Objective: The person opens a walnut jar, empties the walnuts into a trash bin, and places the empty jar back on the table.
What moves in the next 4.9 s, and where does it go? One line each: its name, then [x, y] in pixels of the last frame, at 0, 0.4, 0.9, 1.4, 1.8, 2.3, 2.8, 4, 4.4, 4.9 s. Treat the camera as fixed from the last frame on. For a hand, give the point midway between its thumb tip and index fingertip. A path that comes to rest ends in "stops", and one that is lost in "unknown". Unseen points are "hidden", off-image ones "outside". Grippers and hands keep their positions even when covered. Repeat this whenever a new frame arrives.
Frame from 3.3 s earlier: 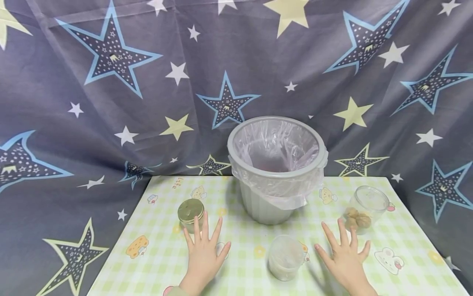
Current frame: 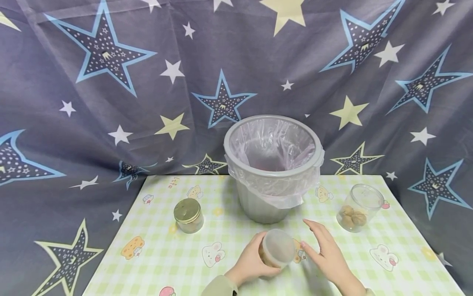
clear plastic jar: [273, 252] [266, 246] [260, 246] [259, 247] [258, 249] [258, 252] [258, 254] [257, 260] [257, 255] [256, 256]
translucent jar lid: [279, 246] [273, 243] [268, 243] [267, 246] [267, 247] [267, 250] [269, 252] stops
bunch of walnuts: [265, 254] [258, 249] [252, 249] [251, 251] [250, 253] [250, 254] [252, 256] stops
left hand: [271, 248] [262, 245] [254, 244] [252, 247] [252, 249] [252, 249] [255, 251] [255, 257] [252, 251] [252, 253]
right hand: [296, 229] [286, 231] [272, 235] [263, 240] [256, 244] [253, 246] [256, 249] [256, 258] [256, 248] [255, 250]

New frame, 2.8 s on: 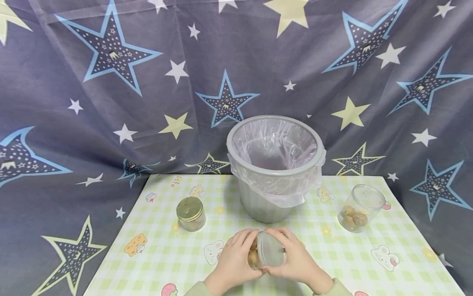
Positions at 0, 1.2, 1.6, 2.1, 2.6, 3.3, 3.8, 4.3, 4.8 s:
right hand: [258, 247] [258, 256] [258, 246] [257, 247] [261, 251] [259, 237] [262, 242] [259, 236] [258, 243]

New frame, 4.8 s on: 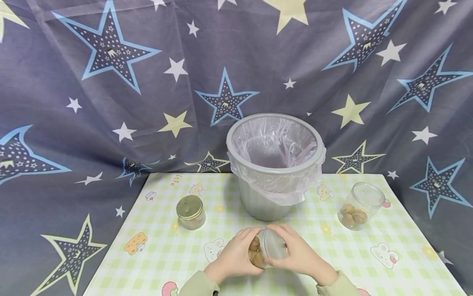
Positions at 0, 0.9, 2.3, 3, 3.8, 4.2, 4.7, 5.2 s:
clear plastic jar: [261, 250] [261, 251] [262, 252] [262, 251] [259, 246] [252, 244] [246, 245] [244, 247]
translucent jar lid: [274, 247] [275, 249] [277, 250] [277, 250] [297, 240] [301, 241] [304, 245] [305, 247]
bunch of walnuts: [256, 252] [257, 254] [257, 255] [256, 255] [253, 251] [246, 248] [240, 249] [238, 250]
left hand: [257, 247] [258, 249] [258, 250] [258, 249] [252, 246] [244, 243] [239, 243] [238, 246]
right hand: [258, 242] [259, 238] [260, 243] [261, 246] [280, 237] [287, 237] [291, 239] [292, 240]

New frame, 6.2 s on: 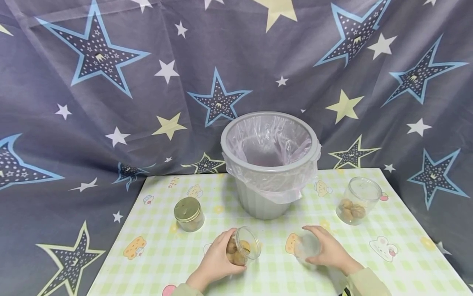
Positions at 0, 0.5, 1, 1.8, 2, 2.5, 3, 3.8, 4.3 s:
clear plastic jar: [242, 247] [241, 247] [237, 243] [237, 241] [237, 241] [237, 242] [237, 242] [233, 240] [229, 240]
bunch of walnuts: [237, 251] [235, 251] [232, 247] [232, 246] [232, 245] [232, 247] [232, 246] [228, 244] [224, 244]
left hand: [236, 246] [234, 246] [230, 243] [229, 241] [229, 240] [230, 241] [230, 241] [226, 240] [223, 240]
right hand: [297, 242] [301, 246] [301, 248] [302, 247] [301, 241] [312, 218] [323, 180] [309, 146] [300, 146]

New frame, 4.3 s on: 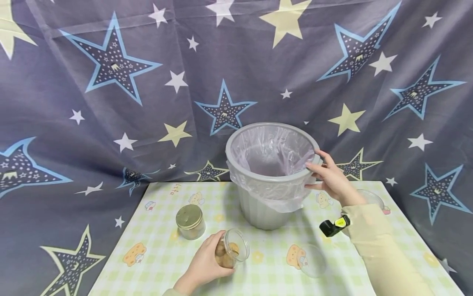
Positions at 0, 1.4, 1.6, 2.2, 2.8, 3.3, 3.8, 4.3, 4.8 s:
clear plastic jar: [231, 248] [210, 203] [211, 191] [231, 163] [237, 162] [237, 154] [237, 151] stops
bunch of walnuts: [226, 252] [204, 207] [206, 196] [225, 169] [231, 167] [230, 158] [234, 158] [237, 157] [240, 157]
left hand: [225, 249] [204, 202] [205, 192] [222, 164] [228, 161] [225, 151] [230, 149] stops

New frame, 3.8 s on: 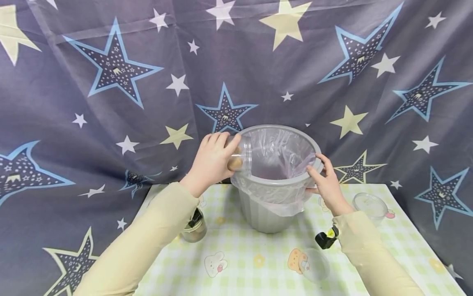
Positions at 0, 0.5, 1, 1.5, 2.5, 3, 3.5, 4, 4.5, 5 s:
clear plastic jar: [237, 154] [237, 152] [238, 152] [238, 151] [235, 151] [229, 150] [220, 155] [219, 172] [219, 193] [222, 215]
left hand: [230, 152] [230, 150] [232, 151] [230, 150] [227, 150] [219, 149] [210, 156] [211, 173] [211, 194] [215, 216]

